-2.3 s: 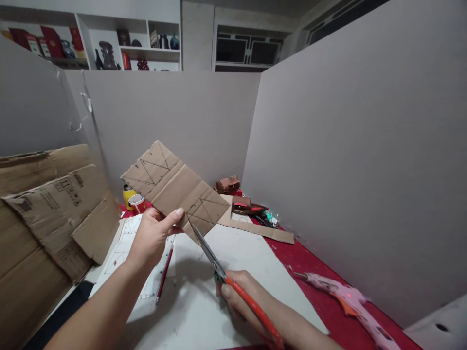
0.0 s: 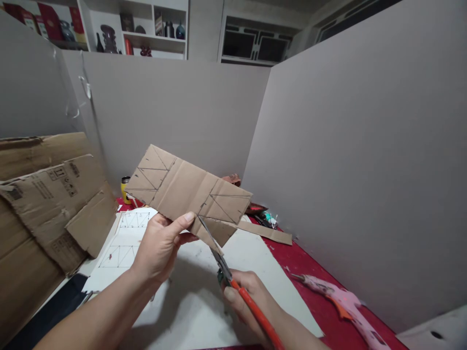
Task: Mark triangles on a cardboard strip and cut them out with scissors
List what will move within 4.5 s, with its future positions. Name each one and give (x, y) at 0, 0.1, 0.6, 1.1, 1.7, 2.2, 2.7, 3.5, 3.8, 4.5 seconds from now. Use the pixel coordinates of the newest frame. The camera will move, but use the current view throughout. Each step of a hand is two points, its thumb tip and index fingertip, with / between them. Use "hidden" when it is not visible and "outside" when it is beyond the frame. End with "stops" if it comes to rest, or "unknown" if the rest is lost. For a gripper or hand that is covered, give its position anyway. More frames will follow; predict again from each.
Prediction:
cardboard strip marked with triangles: (188, 193) (188, 193) (189, 192) (192, 194) (198, 195) (197, 193) (201, 196) (180, 183) (206, 211) (220, 218)
scissors with orange and green handles: (231, 281) (232, 282) (232, 281) (235, 282) (238, 283) (242, 281) (243, 280) (260, 255) (271, 249) (270, 252)
left hand: (197, 212)/(195, 204) (199, 212)/(195, 205) (199, 213)/(195, 205) (200, 216)/(184, 237) (200, 221)/(188, 232) (200, 220)/(194, 222) (200, 224)/(188, 227) (187, 212)/(162, 232) (213, 227)/(202, 233) (223, 239)/(202, 246)
right hand: (221, 292)/(233, 302) (221, 293)/(234, 302) (220, 290)/(238, 302) (219, 292)/(236, 298) (221, 291)/(239, 296) (227, 287)/(246, 292) (226, 285)/(253, 291) (240, 259)/(241, 266) (239, 261)/(239, 250) (239, 251)/(236, 248)

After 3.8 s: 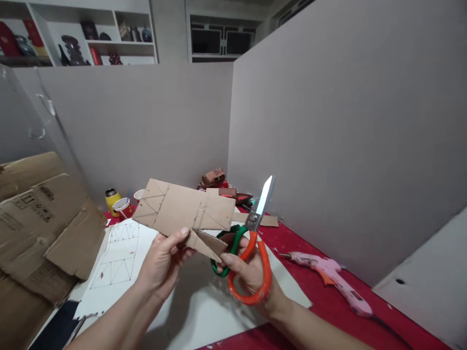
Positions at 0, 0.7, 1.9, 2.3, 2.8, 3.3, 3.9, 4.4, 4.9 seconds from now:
cardboard strip marked with triangles: (185, 213) (200, 217) (201, 218) (159, 198) (149, 194) (156, 198) (164, 203) (173, 214) (176, 214)
scissors with orange and green handles: (250, 238) (250, 242) (244, 245) (218, 258) (217, 278) (216, 276) (218, 276) (219, 278) (217, 280)
left hand: (192, 228)/(184, 236) (203, 238)/(185, 249) (198, 236)/(189, 238) (149, 207)/(137, 219) (154, 211)/(150, 208) (161, 213)/(159, 206) (165, 216)/(157, 220) (168, 220)/(162, 219) (167, 219)/(154, 223)
right hand: (221, 256)/(223, 245) (222, 246)/(220, 243) (220, 249)/(223, 254) (205, 268)/(224, 270) (208, 295)/(227, 297) (206, 288)/(228, 297) (207, 286)/(229, 293) (206, 287)/(231, 291) (202, 292)/(225, 298)

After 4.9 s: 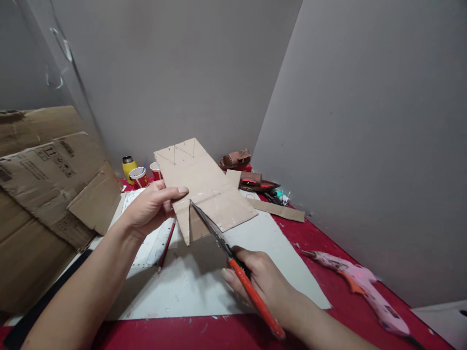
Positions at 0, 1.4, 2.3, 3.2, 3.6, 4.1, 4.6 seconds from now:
cardboard strip marked with triangles: (199, 188) (198, 187) (202, 183) (199, 185) (198, 182) (158, 147) (177, 156)
scissors with orange and green handles: (233, 262) (239, 269) (241, 270) (239, 277) (237, 274) (233, 263) (237, 262)
left hand: (189, 192)/(174, 194) (189, 194)/(176, 205) (191, 194)/(177, 205) (184, 196)/(185, 195) (186, 195)/(187, 193) (161, 167)/(158, 174) (183, 182)/(158, 205)
right hand: (217, 270)/(239, 279) (224, 278)/(248, 289) (225, 283)/(252, 292) (226, 295)/(248, 296) (229, 295)/(247, 295) (220, 280)/(238, 279) (225, 275)/(242, 283)

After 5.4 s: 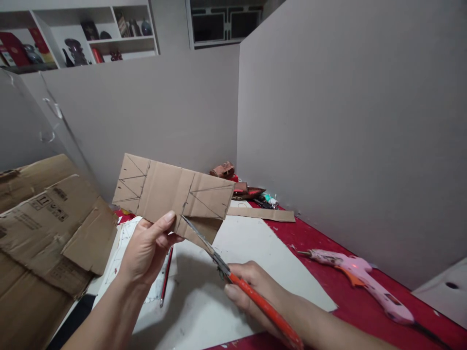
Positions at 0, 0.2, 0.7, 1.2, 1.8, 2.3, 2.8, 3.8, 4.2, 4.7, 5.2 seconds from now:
cardboard strip marked with triangles: (174, 196) (174, 198) (174, 199) (177, 196) (177, 195) (181, 201) (183, 194) (186, 205) (187, 205) (184, 206) (175, 203)
scissors with orange and green handles: (231, 276) (231, 275) (232, 279) (232, 273) (234, 274) (235, 271) (238, 268) (231, 263) (231, 264) (230, 265) (231, 270)
left hand: (177, 214)/(162, 235) (177, 215)/(168, 228) (174, 220)/(163, 237) (172, 221)/(169, 218) (173, 220)/(171, 217) (170, 229)/(170, 220) (170, 222)/(169, 218) (177, 221)/(186, 216) (177, 222)/(185, 220) (177, 224)/(183, 225) (170, 221)/(177, 217)
right hand: (222, 289)/(242, 298) (221, 291)/(242, 299) (220, 300)/(242, 299) (217, 292)/(241, 289) (218, 291)/(245, 292) (226, 279)/(252, 285) (224, 282)/(251, 282) (216, 277)/(239, 282) (217, 280)/(244, 282) (218, 282)/(242, 285) (221, 287)/(244, 293)

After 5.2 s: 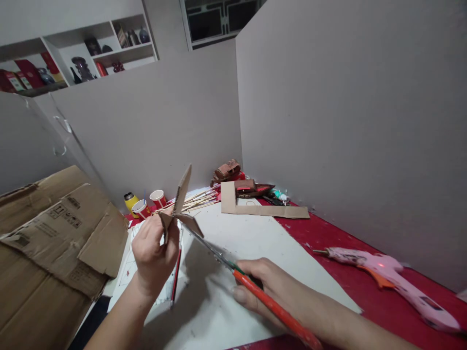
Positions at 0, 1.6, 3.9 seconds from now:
cardboard strip marked with triangles: (177, 206) (159, 267) (182, 199)
scissors with orange and green handles: (236, 272) hidden (265, 268)
left hand: (173, 224)/(180, 221) (166, 234)/(182, 226) (183, 211)/(173, 223)

